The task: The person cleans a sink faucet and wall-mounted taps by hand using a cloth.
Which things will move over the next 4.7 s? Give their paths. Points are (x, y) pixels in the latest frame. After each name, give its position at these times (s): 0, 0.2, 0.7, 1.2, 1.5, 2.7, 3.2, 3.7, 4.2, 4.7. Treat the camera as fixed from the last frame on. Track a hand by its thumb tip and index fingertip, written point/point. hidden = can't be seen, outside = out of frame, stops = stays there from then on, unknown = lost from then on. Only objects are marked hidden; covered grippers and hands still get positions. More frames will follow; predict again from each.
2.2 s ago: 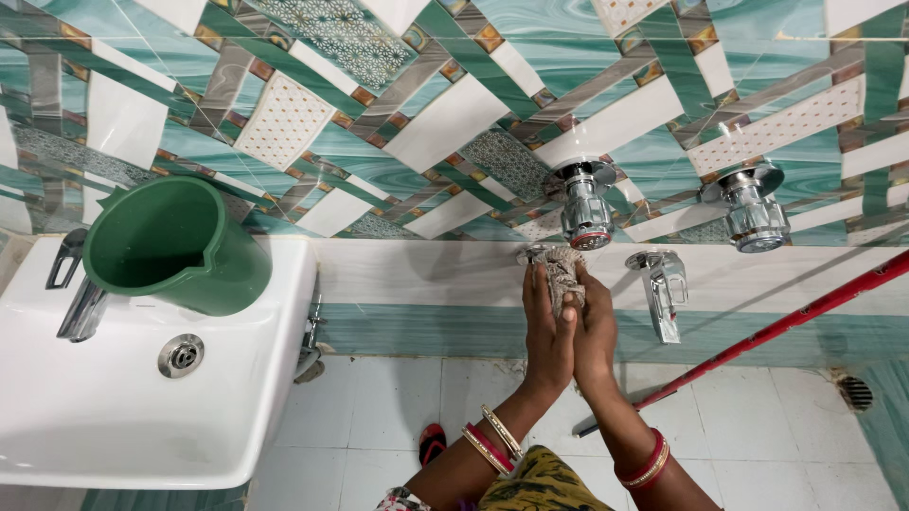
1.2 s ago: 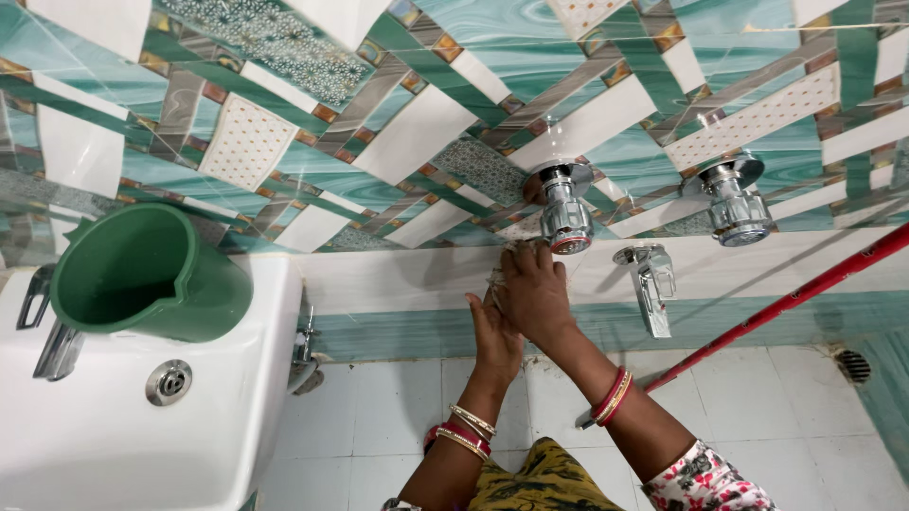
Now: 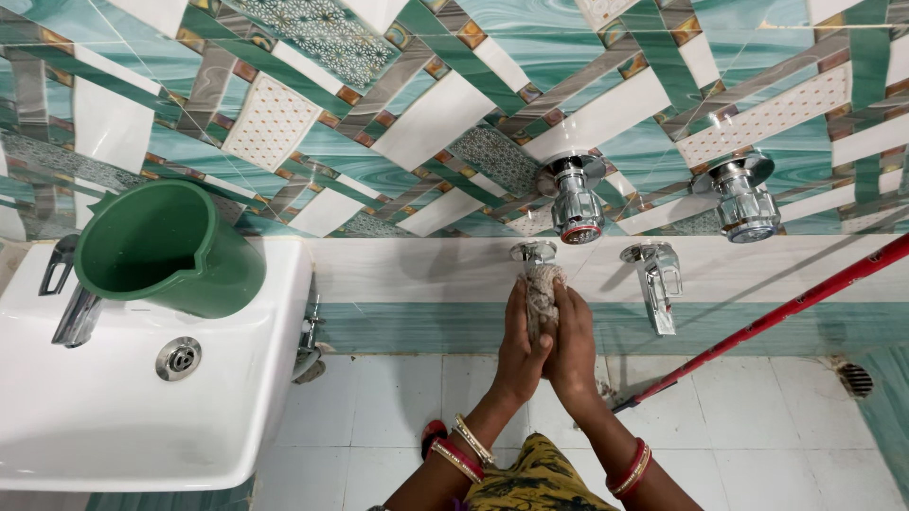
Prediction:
grey-beige cleaning cloth: (541, 298) (542, 322) (535, 259) (555, 311) (539, 266) (545, 298) (545, 336) (546, 333) (544, 321) (544, 321)
left hand: (546, 338)/(520, 283) (541, 367)/(517, 306) (549, 291)/(519, 236) (565, 370)/(534, 300) (565, 300)/(523, 247) (560, 322)/(533, 264) (559, 390)/(528, 319) (561, 352)/(529, 297) (556, 327)/(517, 277) (556, 326)/(520, 275)
right hand: (544, 318)/(562, 284) (546, 338)/(559, 304) (550, 267)/(554, 237) (566, 331)/(571, 296) (551, 280)/(545, 245) (555, 293)/(554, 264) (562, 353)/(561, 321) (554, 332)/(557, 307) (550, 308)/(551, 288) (550, 306)/(550, 286)

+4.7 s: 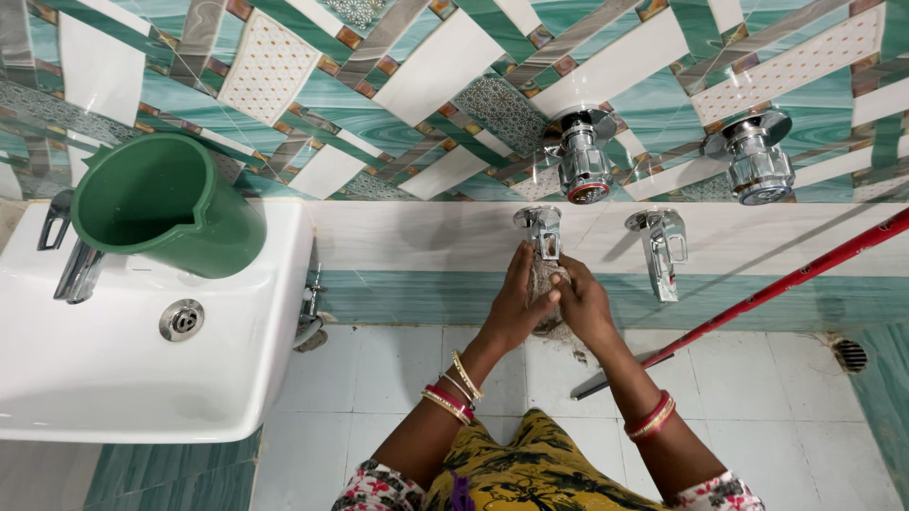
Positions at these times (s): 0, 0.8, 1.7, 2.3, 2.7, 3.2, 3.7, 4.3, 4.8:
grey-beige cleaning cloth: (547, 288) (490, 288) (498, 230) (501, 243) (520, 302) (572, 300) (578, 268) (574, 255) (563, 279)
left hand: (560, 292)/(524, 242) (498, 325)/(483, 260) (499, 277)/(496, 218) (505, 277)/(502, 222) (528, 320)/(514, 279) (575, 335)/(555, 295) (574, 291)/(570, 267) (562, 270)/(560, 247) (547, 292)/(549, 277)
right hand: (554, 274)/(554, 254) (483, 314)/(503, 283) (490, 251)/(507, 234) (492, 258)/(508, 236) (522, 313)/(518, 292) (575, 315)/(586, 288) (583, 269)/(575, 237) (573, 258)/(572, 227) (567, 282)/(559, 254)

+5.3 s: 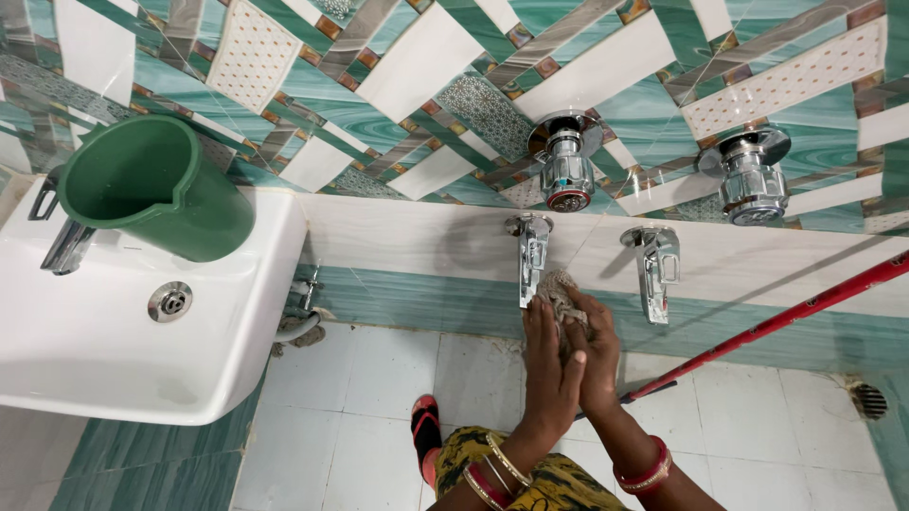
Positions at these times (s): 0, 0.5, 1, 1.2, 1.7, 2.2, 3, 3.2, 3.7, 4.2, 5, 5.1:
grey-beige cleaning cloth: (561, 302) (545, 293) (539, 301) (538, 306) (540, 351) (539, 293) (539, 309) (537, 312) (540, 343) (538, 312) (683, 290) (709, 293)
left hand: (577, 351)/(541, 306) (536, 301)/(514, 266) (529, 302)/(517, 262) (522, 276)/(521, 241) (534, 369)/(514, 328) (535, 292)/(513, 255) (531, 319)/(520, 276) (530, 294)/(518, 255) (539, 367)/(518, 315) (544, 329)/(510, 284) (689, 338)/(655, 262) (711, 344)/(681, 262)
right hand: (570, 322)/(572, 292) (542, 300)/(554, 270) (538, 305)/(552, 272) (540, 273)/(548, 245) (540, 363)/(549, 328) (540, 282)/(549, 260) (541, 308)/(544, 278) (541, 287)/(543, 260) (543, 353)/(547, 318) (540, 321)/(551, 284) (680, 314)/(700, 269) (704, 318)/(729, 272)

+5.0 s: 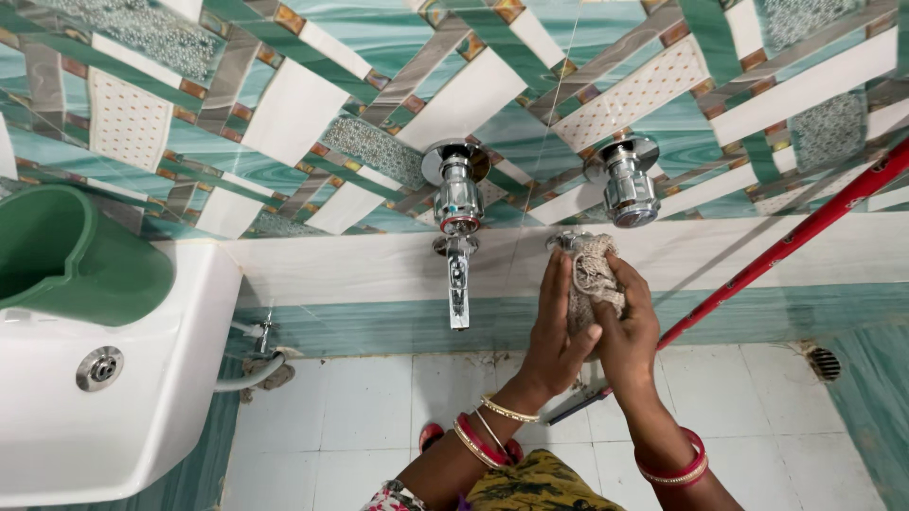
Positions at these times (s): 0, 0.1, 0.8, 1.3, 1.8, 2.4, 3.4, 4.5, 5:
grey-beige cleaning cloth: (592, 281) (611, 282) (618, 198) (604, 184) (579, 176) (572, 177) (644, 176) (577, 179) (609, 172)
left hand: (597, 328)/(562, 259) (612, 332)/(579, 256) (622, 226)/(592, 170) (614, 203)/(585, 162) (555, 197)/(545, 161) (549, 216)/(557, 169) (700, 240)/(632, 129) (541, 219)/(547, 174) (639, 224)/(586, 131)
right hand: (598, 304)/(608, 258) (615, 305)/(630, 259) (622, 215)/(630, 161) (613, 196)/(629, 147) (574, 205)/(589, 149) (571, 197)/(602, 130) (631, 195)/(617, 154) (566, 215)/(583, 145) (595, 179)/(614, 146)

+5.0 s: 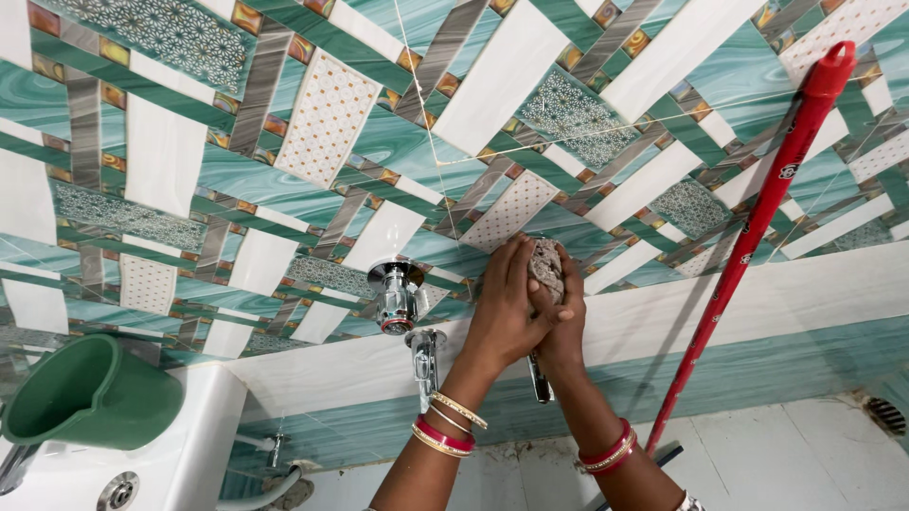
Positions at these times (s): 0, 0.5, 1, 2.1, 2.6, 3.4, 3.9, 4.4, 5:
grey-beige cleaning cloth: (547, 271) (570, 298) (587, 346) (580, 261) (550, 314) (517, 295) (547, 314) (547, 292) (533, 273)
left hand: (571, 314)/(524, 241) (474, 322)/(517, 284) (559, 377)/(562, 330) (601, 323)/(585, 282) (552, 335)/(523, 300) (514, 333)/(501, 282) (537, 335)/(523, 288) (538, 353)/(514, 285) (532, 304)/(505, 261)
right hand: (535, 279)/(554, 247) (501, 311)/(506, 265) (594, 368)/(586, 324) (596, 286)/(579, 251) (556, 308)/(568, 278) (514, 314)/(525, 291) (546, 315)/(556, 292) (537, 316)/(561, 275) (541, 297)/(549, 244)

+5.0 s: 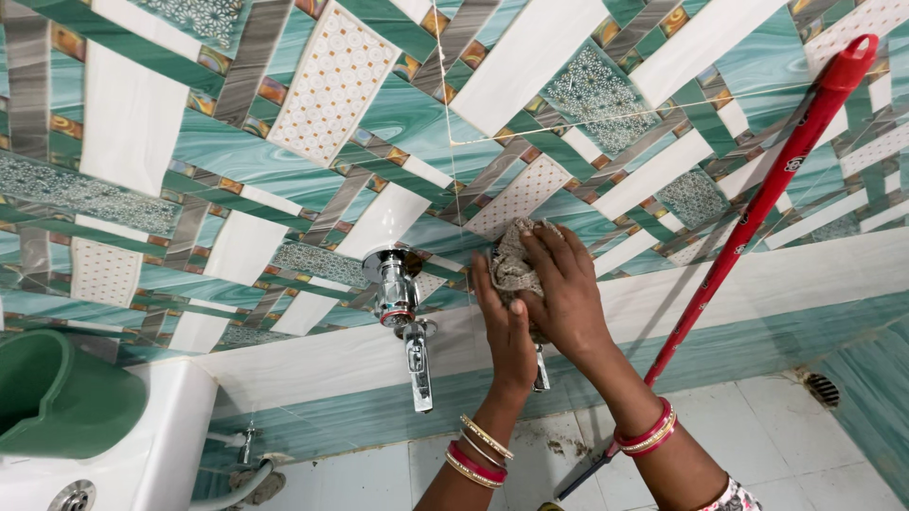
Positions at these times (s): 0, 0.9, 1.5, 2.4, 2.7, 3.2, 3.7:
grey-beige cleaning cloth: (514, 265) (527, 287) (540, 272) (513, 268) (547, 258) (511, 259) (546, 252)
left hand: (515, 300)/(485, 252) (536, 349)/(498, 285) (562, 317)/(516, 256) (515, 310)/(501, 266) (567, 288)/(519, 234) (509, 296)/(503, 254) (575, 299)/(526, 235)
right hand: (522, 290)/(531, 235) (526, 323)/(540, 267) (544, 296)/(559, 252) (528, 294)/(526, 241) (536, 285)/(550, 242) (525, 291)/(526, 234) (558, 268)/(565, 229)

